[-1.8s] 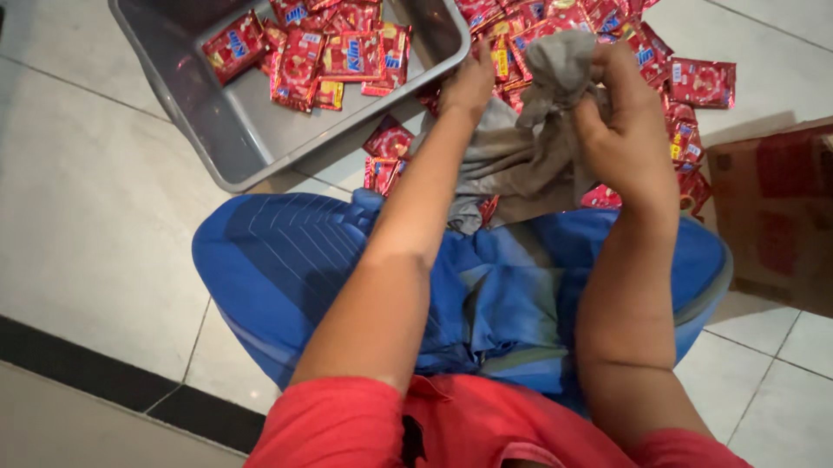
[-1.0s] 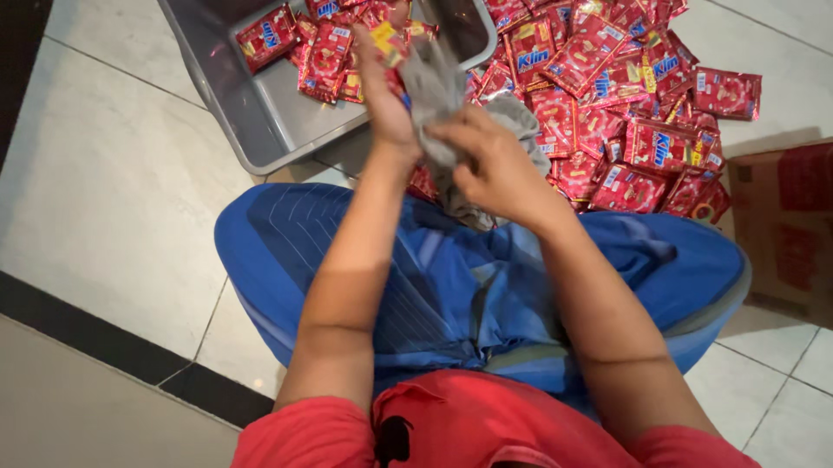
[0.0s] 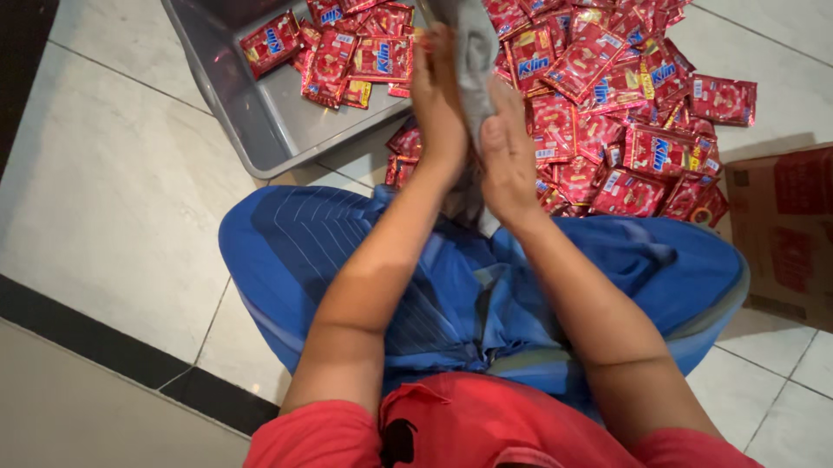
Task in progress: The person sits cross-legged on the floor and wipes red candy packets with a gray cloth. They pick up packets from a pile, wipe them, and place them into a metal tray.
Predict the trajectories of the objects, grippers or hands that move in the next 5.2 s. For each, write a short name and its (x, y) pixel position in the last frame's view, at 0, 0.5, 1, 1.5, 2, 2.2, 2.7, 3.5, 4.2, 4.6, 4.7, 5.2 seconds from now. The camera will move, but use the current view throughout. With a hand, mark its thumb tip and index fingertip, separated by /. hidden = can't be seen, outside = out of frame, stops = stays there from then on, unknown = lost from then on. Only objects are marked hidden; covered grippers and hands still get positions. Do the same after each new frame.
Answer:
gray cloth: (474, 85) (510, 145) (561, 142) (539, 156) (504, 150) (517, 188) (482, 167) (511, 155) (556, 140) (487, 136) (502, 142) (498, 177)
red Klin packet: (423, 45) (324, 24) (299, 88) stops
red Klin packet: hidden hidden (566, 129) (522, 69) (461, 52) (545, 96) (384, 42) (403, 29) stops
red Klin packet: (405, 138) (405, 138) (405, 138) (405, 138) (405, 138) (405, 138) (405, 138) (452, 117) (504, 95) (523, 44) (522, 45) (502, 84)
left hand: (435, 42)/(450, 33) outside (568, 145)/(534, 97) (494, 67)/(505, 55) (443, 45)/(449, 29) (520, 79)/(519, 69) (377, 21)/(348, 4) (424, 135)/(426, 128) (488, 89)/(473, 85) (451, 59)/(460, 59) (453, 56)/(461, 57) (480, 59)/(461, 71)
right hand: (491, 126)/(486, 90) (573, 95)/(560, 88) (619, 93)/(600, 84) (595, 72)/(608, 31) (563, 114)/(543, 82) (596, 89)/(570, 60) (504, 140)/(502, 125) (561, 101)/(569, 94) (598, 71)/(602, 48) (500, 136)/(494, 96) (532, 119)/(533, 76) (516, 120)/(499, 122)

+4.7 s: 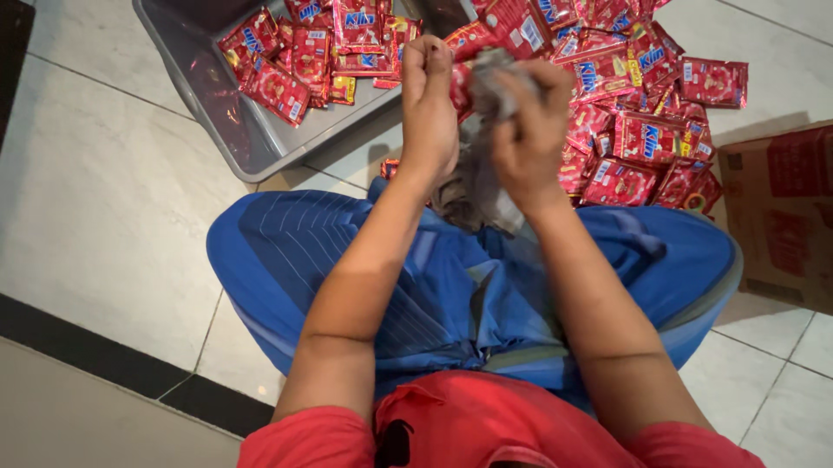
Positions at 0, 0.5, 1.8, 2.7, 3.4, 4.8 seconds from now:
gray cloth: (484, 137) (484, 172) (586, 103) (583, 105) (580, 72) (551, 81)
gray metal tray: (302, 65) (302, 65) (341, 74) (336, 81) stops
red Klin packet: (501, 35) (482, 77) (422, 36) stops
left hand: (431, 50)/(440, 51) (457, 52)/(441, 65) (462, 83)/(443, 78) (494, 160)/(482, 130) (496, 82)/(484, 45) (446, 59)/(449, 59)
right hand: (514, 112)/(512, 68) (500, 113)/(483, 115) (615, 99)/(649, 53) (598, 117)/(620, 82) (521, 88)/(520, 54) (487, 116)/(486, 76)

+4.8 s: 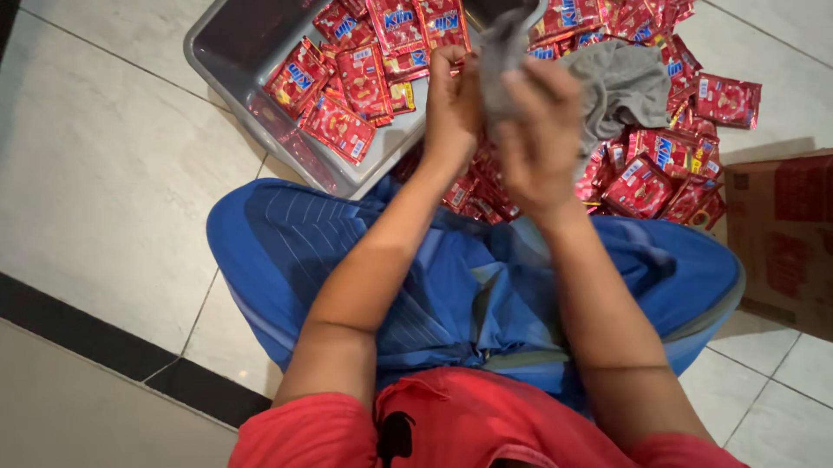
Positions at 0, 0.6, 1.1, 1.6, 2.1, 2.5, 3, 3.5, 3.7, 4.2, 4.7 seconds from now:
gray cloth: (586, 85) (570, 111) (562, 114) (593, 95) (574, 82) (602, 88) (570, 112) (567, 111) (580, 108) (601, 81) (572, 105)
red Klin packet: (458, 72) (401, 33) (424, 66) stops
red Klin packet: hidden (454, 129) (469, 87) (490, 31) (481, 95) (509, 152) (399, 15) (390, 6) stops
red Klin packet: (508, 183) (508, 183) (508, 183) (508, 183) (508, 183) (508, 183) (508, 183) (523, 186) (525, 162) (504, 125) (458, 98)
left hand: (473, 53)/(475, 53) (434, 43)/(401, 11) (473, 122)/(469, 120) (476, 72)/(474, 44) (439, 49)/(500, 32) (508, 100)/(524, 55) (454, 46)/outside (503, 178)/(527, 143) (512, 156)/(523, 138) (490, 85)/(515, 79) (432, 41)/(458, 42)
right hand: (515, 115)/(520, 74) (618, 89)/(601, 68) (615, 92)/(603, 66) (503, 134)/(493, 96) (541, 130)/(522, 75) (522, 103)/(528, 47) (599, 100)/(582, 74) (611, 90)/(602, 60) (638, 91)/(632, 54) (513, 117)/(505, 59) (600, 112)/(595, 54)

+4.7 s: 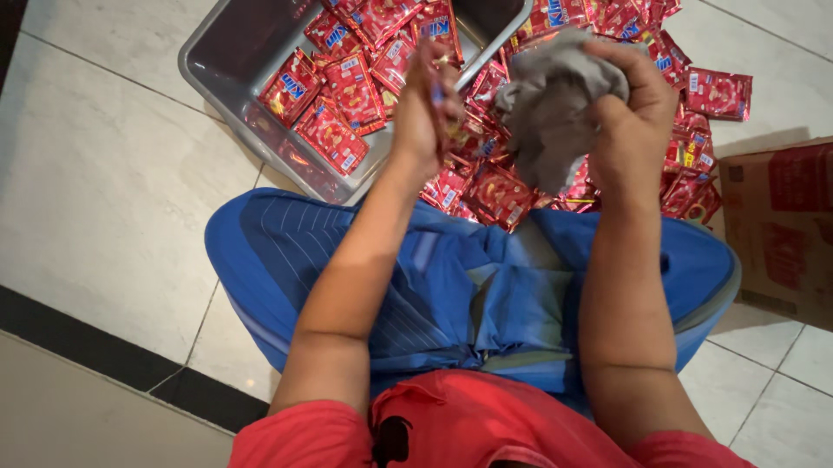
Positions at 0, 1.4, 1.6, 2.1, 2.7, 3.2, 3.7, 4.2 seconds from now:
gray cloth: (557, 107) (575, 113) (583, 102) (580, 91) (580, 95) (554, 110) (595, 102) (589, 76)
red Klin packet: (442, 104) (437, 22) stops
red Klin packet: (501, 198) (507, 199) (509, 133) (463, 43) (462, 123) (398, 28) stops
red Klin packet: (463, 132) (463, 132) (463, 132) (463, 132) (463, 132) (463, 132) (479, 134) (465, 65)
left hand: (418, 49)/(445, 48) (489, 192)/(502, 169) (493, 139)/(490, 125) (437, 52)/(455, 49) (436, 71)/(455, 67) (461, 71)/(449, 57) (477, 141)/(465, 118) (489, 69)/(490, 50)
right hand: (584, 112)/(576, 55) (652, 105)/(623, 78) (662, 87)/(645, 53) (509, 153)/(487, 131) (486, 146)/(468, 112) (621, 98)/(604, 60) (696, 81)/(684, 49) (524, 116)/(513, 70)

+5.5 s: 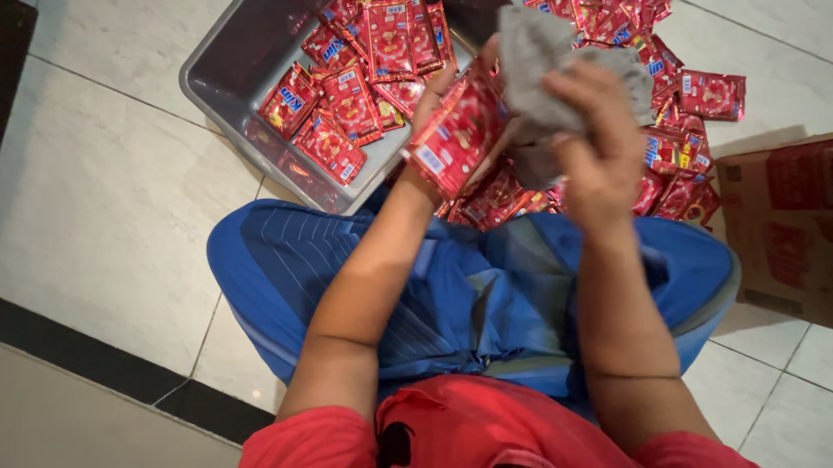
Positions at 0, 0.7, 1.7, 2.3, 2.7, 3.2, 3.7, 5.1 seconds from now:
gray cloth: (553, 85) (597, 100) (582, 109) (599, 117) (647, 104) (568, 86) (595, 119) (594, 94)
red Klin packet: (458, 130) (505, 138) (400, 42) (438, 51) stops
red Klin packet: hidden hidden hidden hidden (540, 75) (484, 11) (514, 63) (778, 93)
left hand: (441, 58)/(507, 36) (500, 108)/(521, 104) (430, 52)/(399, 29) (478, 138)/(470, 140) (513, 89)/(505, 101) (461, 67)/(485, 32) (476, 56)/(486, 15) (566, 66)/(590, 15)
right hand: (550, 146)/(536, 92) (686, 52)/(654, 42) (648, 104)/(671, 50) (742, 45)/(713, 88) (733, 77)/(754, 37) (517, 129)/(513, 91) (674, 101)/(669, 56) (671, 67)/(643, 27)

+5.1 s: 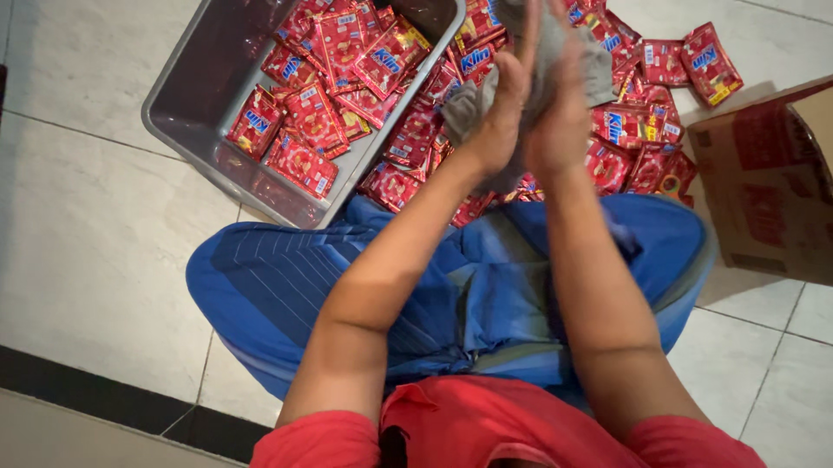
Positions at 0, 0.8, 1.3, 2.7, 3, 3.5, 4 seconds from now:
gray cloth: (540, 85) (545, 68) (518, 78) (518, 93) (522, 66) (557, 84) (607, 78)
red Klin packet: hidden hidden hidden (473, 42) (478, 68) (487, 115) (632, 101)
left hand: (499, 63)/(522, 8) (434, 11)/outside (476, 13)/(499, 16) (485, 125)/(482, 85) (482, 147)/(487, 125) (487, 149)/(501, 76) (487, 92)/(502, 95)
right hand: (608, 49)/(577, 13) (525, 118)/(517, 38) (502, 137)/(558, 15) (525, 138)/(528, 68) (478, 108)/(468, 68) (541, 125)/(556, 37) (712, 68)/(688, 20)

